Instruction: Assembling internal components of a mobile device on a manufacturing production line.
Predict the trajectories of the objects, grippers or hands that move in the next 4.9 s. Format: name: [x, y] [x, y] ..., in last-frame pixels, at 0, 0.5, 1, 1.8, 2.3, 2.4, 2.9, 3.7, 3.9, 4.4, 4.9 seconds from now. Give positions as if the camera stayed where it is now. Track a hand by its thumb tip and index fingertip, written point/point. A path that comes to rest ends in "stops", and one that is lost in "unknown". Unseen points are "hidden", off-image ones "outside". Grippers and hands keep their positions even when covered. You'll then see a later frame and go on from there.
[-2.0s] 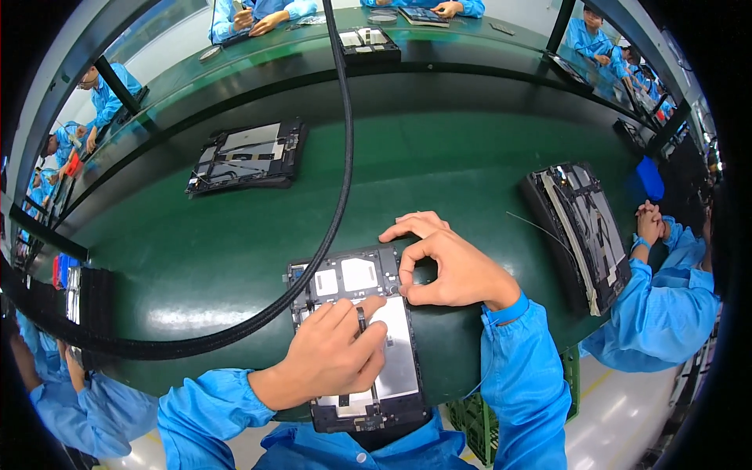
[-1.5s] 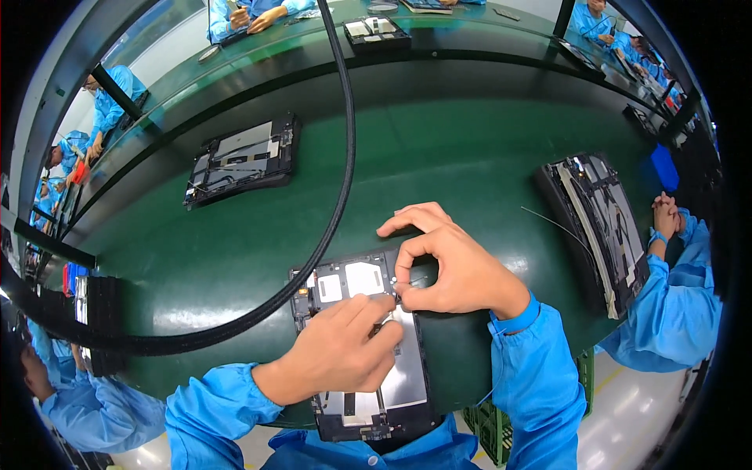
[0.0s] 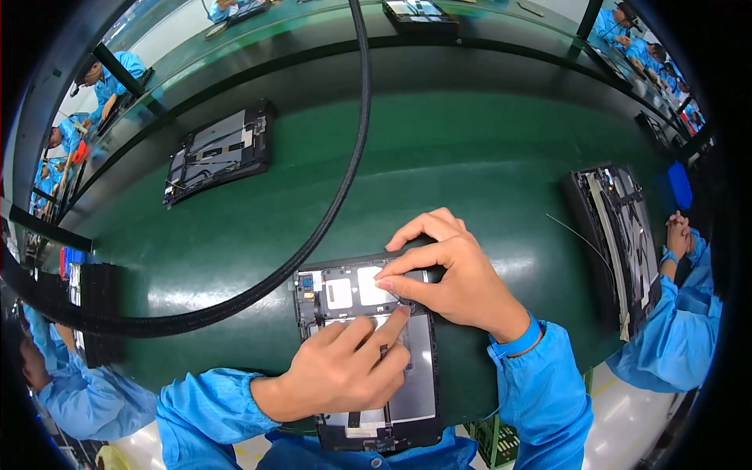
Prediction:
open tablet assembly: [367, 350] [373, 349] [395, 339] [437, 323] [436, 321] stops
left hand: [387, 359]/[378, 354] [391, 353]/[390, 345] [410, 337]/[407, 330] [364, 382]/[368, 373] [369, 386]/[368, 376] [371, 383]/[368, 373] [366, 363]/[365, 350] [370, 346]/[367, 340] [367, 345]/[366, 338] [370, 337]/[366, 328] [370, 338]/[368, 328]
right hand: [390, 287]/[383, 277] [424, 302]/[388, 249] [446, 297]/[398, 242] [407, 351]/[409, 337] [417, 321]/[414, 316] [414, 316]/[411, 309] [418, 312]/[396, 294] [399, 282]/[396, 274] [396, 279]/[395, 269] [397, 264]/[399, 259] [397, 262]/[398, 254]

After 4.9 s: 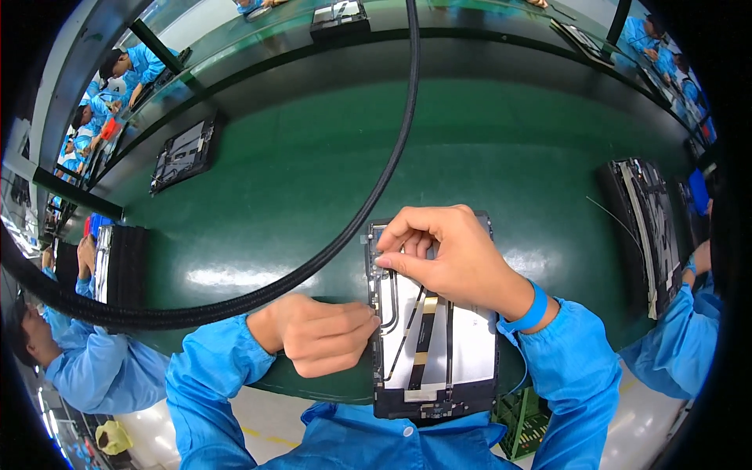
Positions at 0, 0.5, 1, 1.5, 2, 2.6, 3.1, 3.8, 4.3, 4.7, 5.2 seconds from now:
open tablet assembly: [432, 317] [436, 317] [444, 311] [453, 314] [457, 280] [402, 71] stops
open tablet assembly: [646, 229] [646, 229] [646, 229] [646, 229] [646, 229] [618, 235] [457, 303] [468, 324] [468, 320] stops
left hand: [357, 341]/[354, 331] [362, 304]/[365, 291] [369, 298]/[377, 284] [370, 291]/[381, 276] [415, 375]/[452, 369] [480, 323]/[501, 331] outside [402, 307]/[429, 231] [408, 315]/[438, 231] [409, 316]/[442, 232] [412, 310]/[447, 231]
right hand: [384, 260]/[385, 250] [389, 258]/[385, 241] [406, 260]/[394, 236] [412, 247]/[402, 196] [646, 269]/[676, 210] [605, 302]/[660, 208] [437, 376]/[475, 287] [451, 256]/[454, 246] [450, 268]/[462, 263] [450, 268]/[457, 259] [468, 292]/[474, 284]

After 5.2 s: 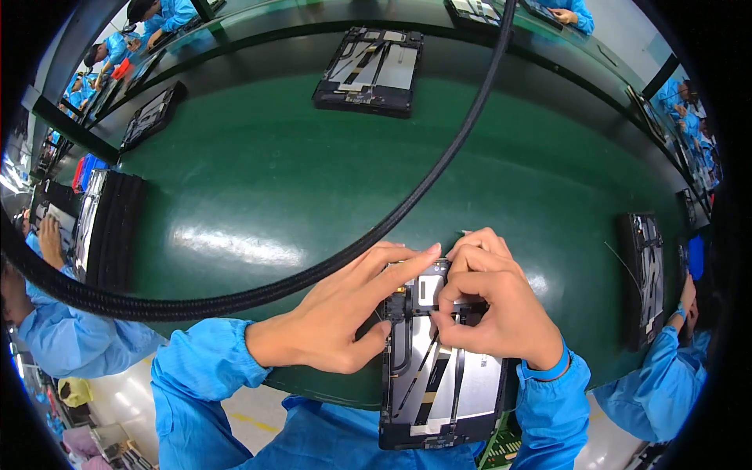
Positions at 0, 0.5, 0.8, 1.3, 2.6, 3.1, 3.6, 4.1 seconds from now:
open tablet assembly: [442, 354] [438, 354] [439, 355] [441, 355] [460, 353] [440, 354] stops
left hand: [375, 333]/[432, 251] [353, 350]/[381, 341] [359, 356]/[377, 344] [357, 354]/[371, 346] [382, 349]/[394, 341] [362, 342]/[378, 330] [380, 364]/[380, 350] [388, 354]/[387, 351]
right hand: [442, 324]/[450, 316] [431, 328]/[440, 322] [433, 323]/[442, 318] [437, 320]/[446, 314] [452, 327]/[462, 321] [434, 339]/[445, 333] [437, 342]/[445, 334] [460, 330]/[472, 319]

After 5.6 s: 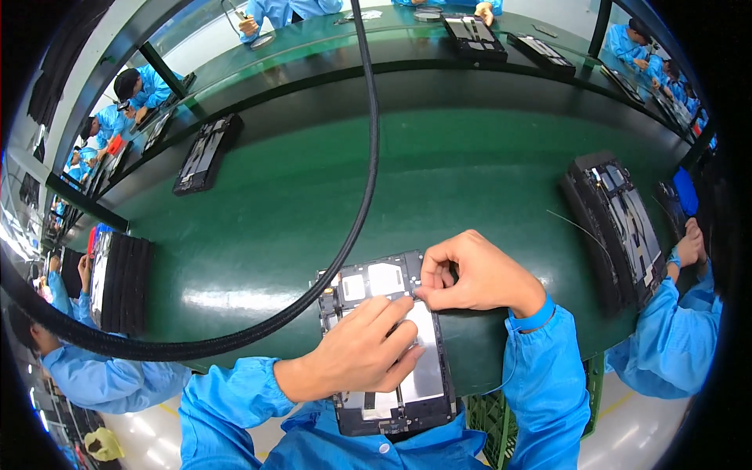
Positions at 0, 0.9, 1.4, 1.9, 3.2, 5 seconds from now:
open tablet assembly: [385, 343] [381, 336] [369, 331] [360, 341] [337, 365] [355, 352]
left hand: [412, 347]/[406, 332] [391, 331]/[399, 321] [394, 331]/[389, 328] [389, 334]/[392, 321] [340, 412]/[337, 393] [328, 377]/[325, 361]
right hand: [419, 298]/[431, 291] [395, 286]/[397, 274] [422, 303]/[407, 259] [418, 303]/[406, 260] [365, 349]/[356, 344] [348, 317]/[342, 317]

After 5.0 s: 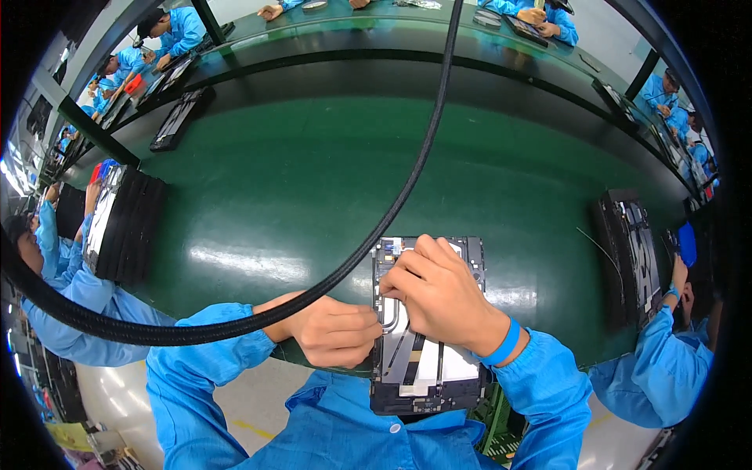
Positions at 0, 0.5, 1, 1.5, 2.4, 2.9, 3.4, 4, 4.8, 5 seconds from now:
open tablet assembly: [428, 325] [431, 321] [436, 312] [431, 305] [469, 241] [400, 76] [378, 87] stops
open tablet assembly: hidden hidden hidden hidden [670, 236] [642, 246] [654, 244] [469, 323] [463, 335] [460, 334]
left hand: [366, 352]/[364, 335] [369, 342]/[364, 328] [371, 313]/[367, 296] [367, 307]/[373, 290] [412, 339]/[456, 311] [375, 119]/[387, 97] [406, 196]/[430, 168] [425, 253]/[440, 211] [409, 313]/[445, 229] [412, 314]/[448, 233]
right hand: [399, 292]/[396, 290] [392, 293]/[394, 290] [400, 276]/[402, 268] [399, 275]/[400, 262] [626, 275]/[637, 256] [659, 281]/[666, 287] [680, 279]/[684, 270] [477, 402]/[506, 364] [450, 279]/[459, 267] [451, 277]/[461, 269]

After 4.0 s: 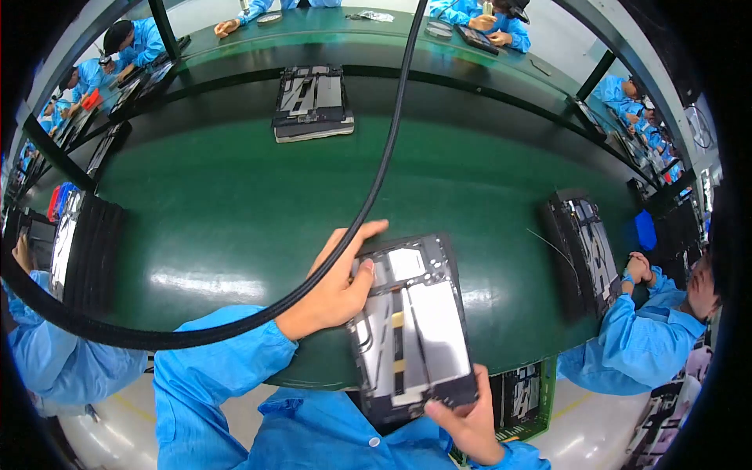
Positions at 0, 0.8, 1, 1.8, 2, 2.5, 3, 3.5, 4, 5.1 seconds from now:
open tablet assembly: [411, 329] [406, 340] [403, 339] [415, 335] [417, 333] [415, 333] [415, 334] [419, 333] [425, 331] [431, 332]
left hand: [363, 265]/[376, 224] [352, 322]/[381, 241] [355, 324]/[384, 245] [360, 323]/[403, 251] [358, 313]/[385, 261] [355, 344]/[373, 330] [357, 344]/[371, 325] [384, 349]/[368, 332] [402, 354]/[429, 337] [428, 344]/[441, 329]
right hand: [429, 402]/[455, 364] [389, 288]/[397, 276] [390, 286]/[398, 279] [414, 306]/[422, 301] [416, 312]/[424, 306] [414, 315]/[421, 310] [410, 315]/[419, 310] [415, 304]/[426, 297] [441, 297]/[452, 292] [460, 300]/[470, 297]

